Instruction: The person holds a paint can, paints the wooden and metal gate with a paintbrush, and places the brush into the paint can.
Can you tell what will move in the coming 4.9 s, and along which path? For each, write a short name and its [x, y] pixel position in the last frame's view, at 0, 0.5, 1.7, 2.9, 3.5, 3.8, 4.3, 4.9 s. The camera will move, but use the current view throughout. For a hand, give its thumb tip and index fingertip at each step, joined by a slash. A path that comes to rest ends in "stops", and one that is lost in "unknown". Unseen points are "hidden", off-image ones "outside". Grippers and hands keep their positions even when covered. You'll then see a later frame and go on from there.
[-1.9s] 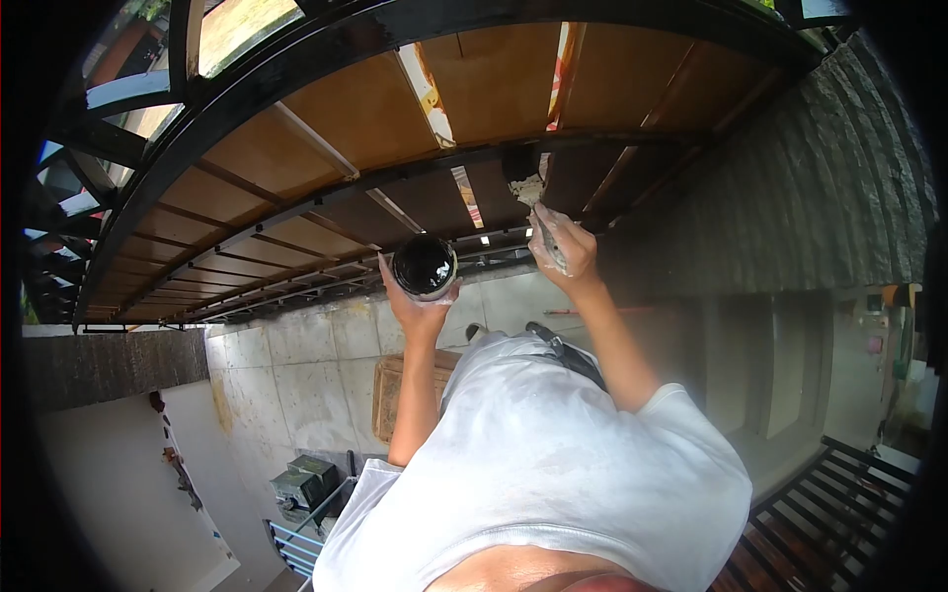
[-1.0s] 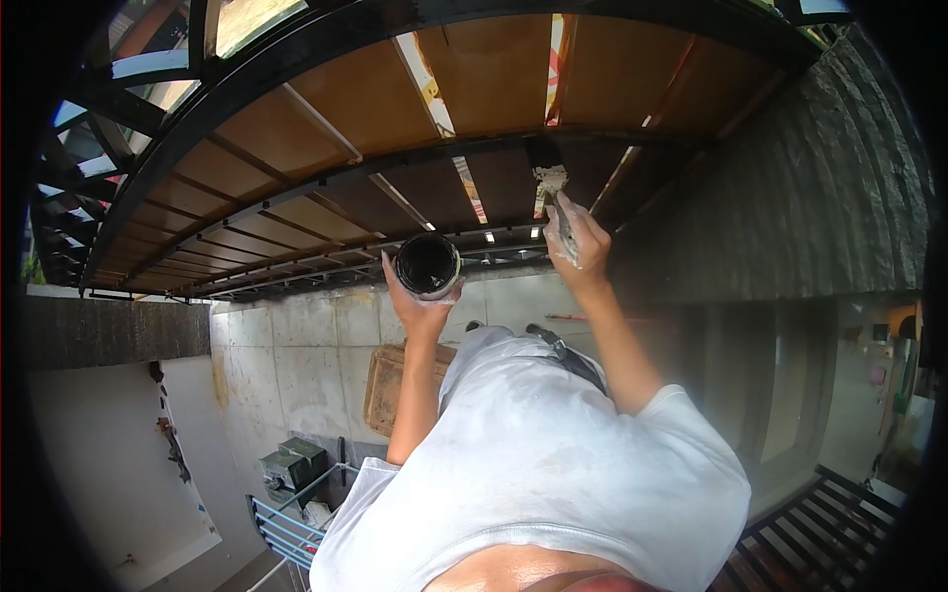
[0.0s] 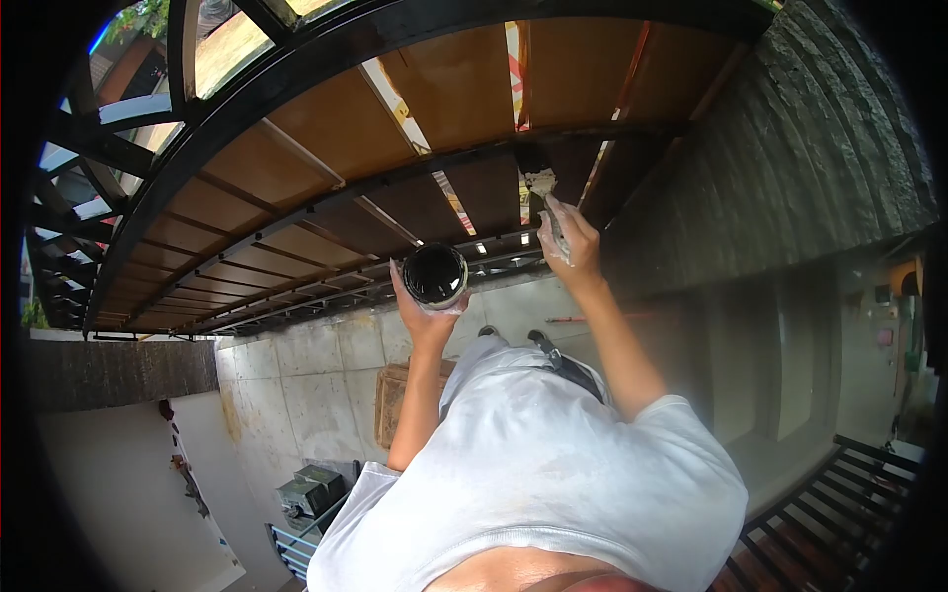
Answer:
open can of black paint: [436, 277] [419, 268] [412, 249] [407, 249] [414, 247] stops
paint-stained paintbrush: [545, 195] [529, 184] [493, 182] [445, 189] [566, 172] [552, 173] [548, 178] [562, 183]
left hand: [473, 295]/[395, 260] [455, 287]/[379, 250] [445, 270]/[374, 230] [440, 269]/[369, 230] [445, 269]/[377, 229] [448, 268]/[382, 226] [457, 271]/[386, 227] [454, 273]/[386, 230]
right hand: [543, 221]/[548, 193] [529, 212]/[530, 183] [493, 206]/[495, 181] [445, 219]/[444, 189] [566, 189]/[570, 173] [549, 198]/[554, 175] [547, 205]/[551, 178] [568, 201]/[567, 184]

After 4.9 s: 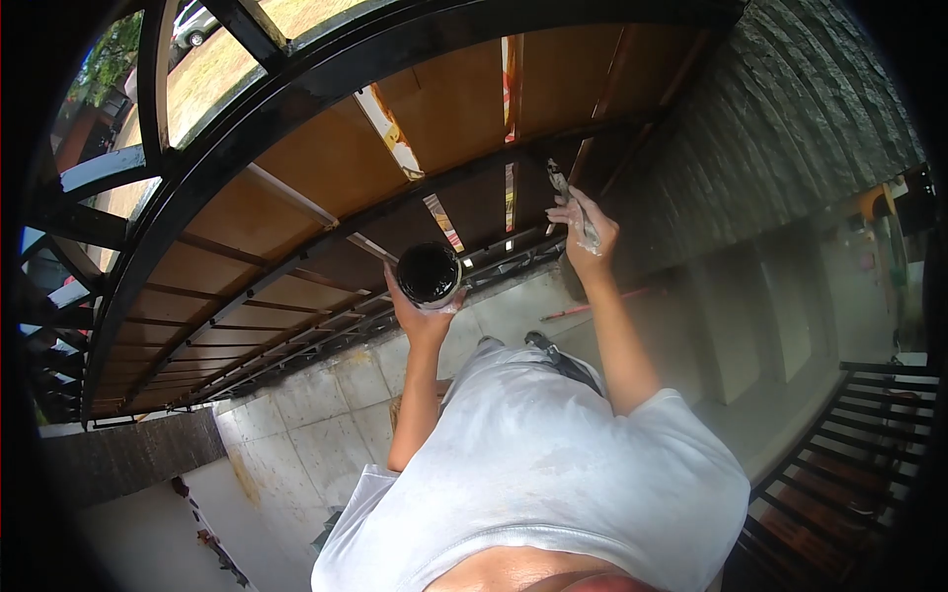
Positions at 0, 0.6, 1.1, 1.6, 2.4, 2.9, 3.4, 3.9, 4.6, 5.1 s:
paint-stained paintbrush: [561, 186] [552, 191] [524, 207] [525, 208] [469, 232] [531, 206] [573, 180] [599, 176] [580, 174] [605, 171]
left hand: [468, 294]/[388, 263] [477, 294]/[395, 261] [476, 293]/[399, 256] [473, 289]/[395, 250] [464, 296]/[385, 261] [467, 296]/[390, 257] [463, 302]/[388, 262] [449, 301]/[380, 265] [466, 293]/[397, 249] [459, 289]/[389, 247]
right hand: [570, 203]/[566, 187] [559, 217]/[559, 195] [526, 231]/[526, 208] [527, 234]/[529, 209] [477, 261]/[471, 233] [536, 229]/[536, 207] [571, 202]/[575, 184] [594, 195]/[600, 175] [584, 197]/[586, 177] [604, 189]/[608, 172]

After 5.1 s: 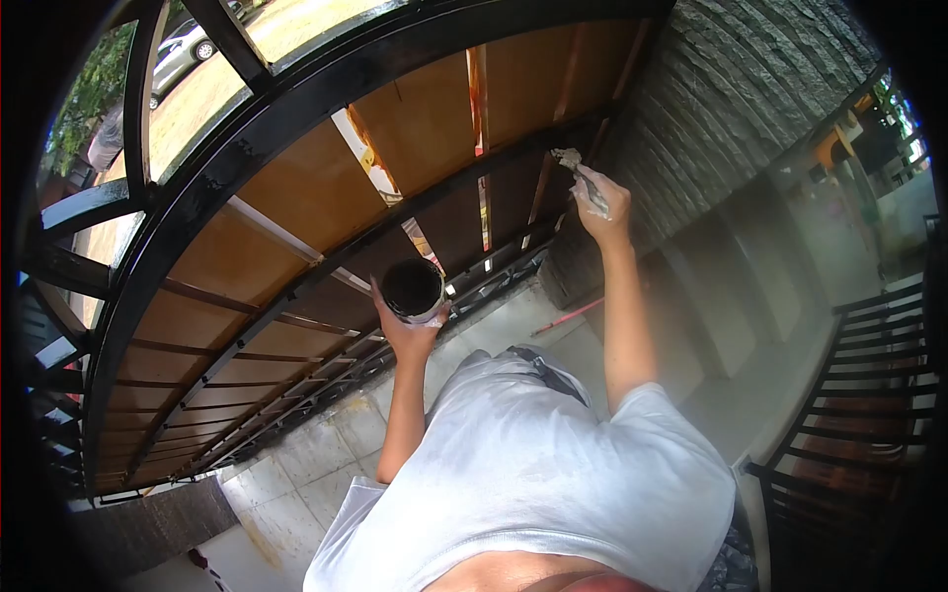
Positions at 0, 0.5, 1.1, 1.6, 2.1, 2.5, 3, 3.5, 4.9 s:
open can of black paint: [412, 290] [420, 283] [423, 281] [432, 280] [462, 278] [476, 285] [490, 291] [492, 294] [502, 288]
paint-stained paintbrush: [575, 167] [551, 178] [568, 173] [574, 171] [561, 170] [560, 172] [553, 174] [563, 179] [582, 159]
left hand: [453, 306]/[376, 277] [458, 302]/[383, 270] [462, 300]/[386, 264] [471, 295]/[392, 265] [499, 291]/[420, 266] [515, 294]/[431, 275] [528, 302]/[446, 282] [533, 306]/[450, 285] [539, 303]/[460, 273]
right hand: [577, 184]/[578, 167] [551, 199]/[553, 182] [573, 193]/[572, 176] [585, 177]/[578, 169] [565, 180]/[564, 172] [566, 182]/[568, 181] [563, 181]/[560, 182] [573, 188]/[571, 187] [588, 168]/[587, 165]

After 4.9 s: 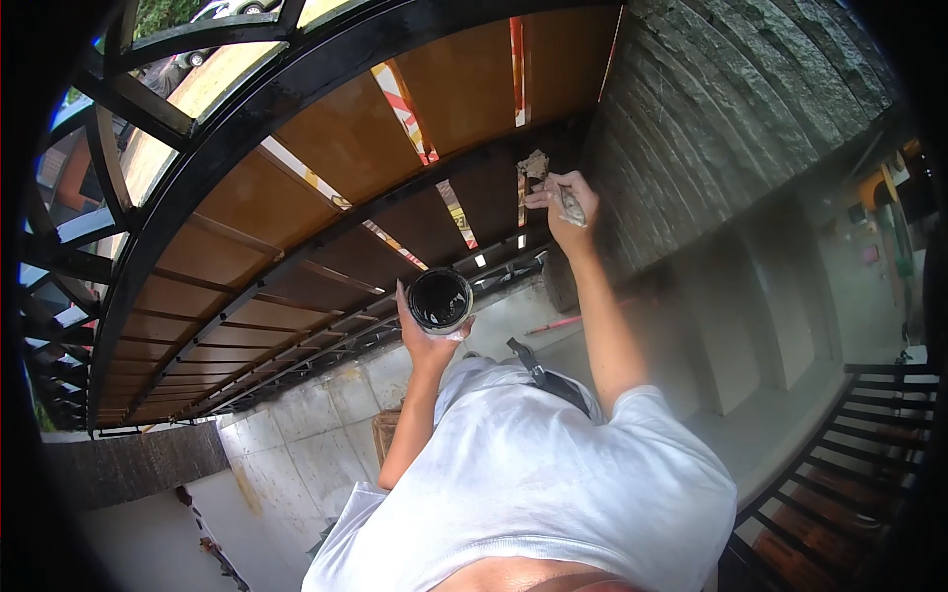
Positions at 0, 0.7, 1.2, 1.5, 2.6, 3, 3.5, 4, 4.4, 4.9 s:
open can of black paint: [438, 300] [425, 306] [428, 303] [429, 300] [404, 278] [407, 274] [407, 270] [402, 271] [405, 271] [397, 276]
paint-stained paintbrush: [541, 172] [569, 161] [538, 179] [550, 172] [567, 152] [573, 149] [556, 158] [568, 150] [570, 168] [582, 162]
left hand: [475, 320]/[400, 281] [462, 321]/[385, 290] [462, 321]/[387, 287] [463, 321]/[392, 280] [437, 300]/[371, 256] [439, 299]/[374, 252] [437, 298]/[374, 249] [433, 297]/[368, 250] [435, 298]/[372, 251] [428, 300]/[364, 254]
right hand: [546, 183]/[546, 179] [572, 173]/[572, 171] [552, 186]/[550, 188] [550, 186]/[552, 184] [567, 154]/[567, 155] [572, 152]/[566, 152] [560, 158]/[556, 158] [562, 158]/[565, 157] [572, 173]/[572, 166] [597, 185]/[588, 174]

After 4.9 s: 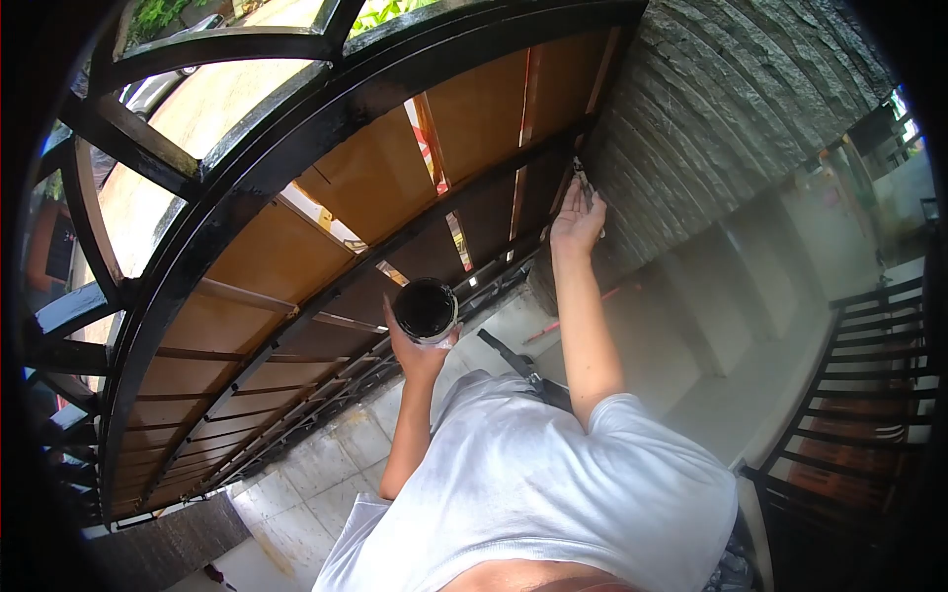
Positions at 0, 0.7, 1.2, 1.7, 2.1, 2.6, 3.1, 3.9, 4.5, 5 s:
open can of black paint: [425, 311] [427, 314] [430, 316] [422, 318] [429, 316] [437, 315] [428, 324] [396, 362] [362, 427] [362, 428]
paint-stained paintbrush: [579, 172] [577, 176] [574, 179] [572, 178] [567, 174] [551, 179] [497, 224] [421, 286] [445, 271] [385, 308]
left hand: [463, 328]/[383, 295] [465, 333]/[386, 297] [463, 334]/[390, 298] [462, 336]/[381, 303] [468, 334]/[388, 301] [473, 333]/[395, 299] [463, 339]/[385, 311] [432, 366]/[357, 360] [398, 417]/[332, 435] [394, 420]/[332, 435]
right hand: [598, 191]/[586, 182] [597, 193]/[583, 181] [572, 191]/[576, 173] [567, 188]/[576, 168] [560, 185]/[565, 168] [549, 196]/[551, 174] [505, 242]/[498, 219] [433, 298]/[421, 281] [453, 284]/[441, 266] [399, 323]/[381, 306]

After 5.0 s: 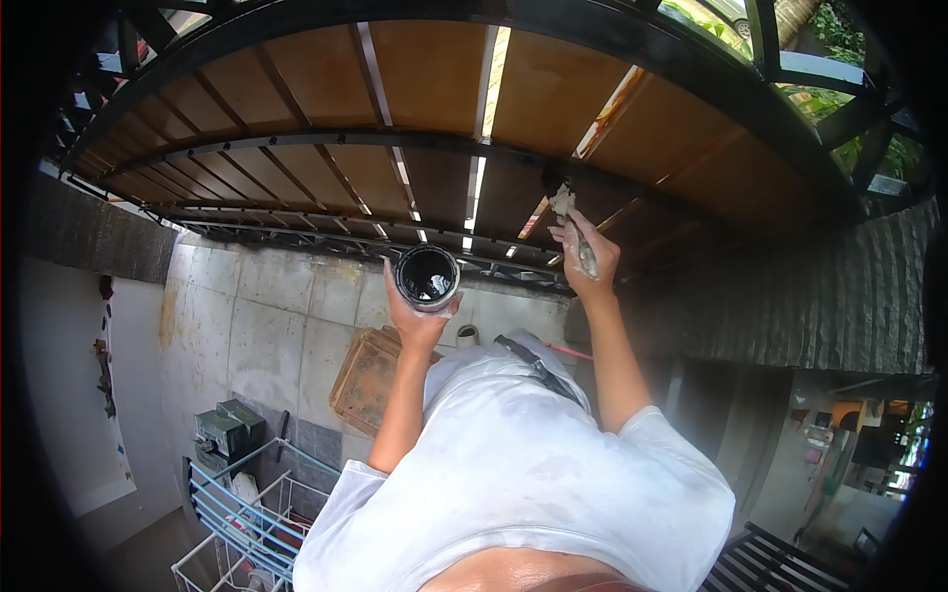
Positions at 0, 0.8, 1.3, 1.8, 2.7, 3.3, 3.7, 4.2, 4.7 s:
open can of black paint: [427, 278] [412, 286] [420, 282] [416, 278] [408, 282] [447, 359] [471, 451] [432, 536] outside
paint-stained paintbrush: [567, 212] [524, 200] [548, 213] [542, 213] [481, 192] [496, 292] [482, 413] [391, 556] outside
left hand: [463, 298]/[390, 260] [448, 304]/[372, 270] [455, 300]/[381, 263] [450, 299]/[379, 260] [443, 293]/[365, 269] [484, 356]/[402, 368] [501, 435]/[433, 471] [456, 517]/[407, 558] outside
right hand: [563, 232]/[567, 207] [511, 218]/[518, 196] [541, 235]/[555, 209] [536, 231]/[547, 209] [539, 192]/[511, 202] [553, 328]/[546, 286] [526, 433]/[522, 401] [428, 555]/[422, 536] outside

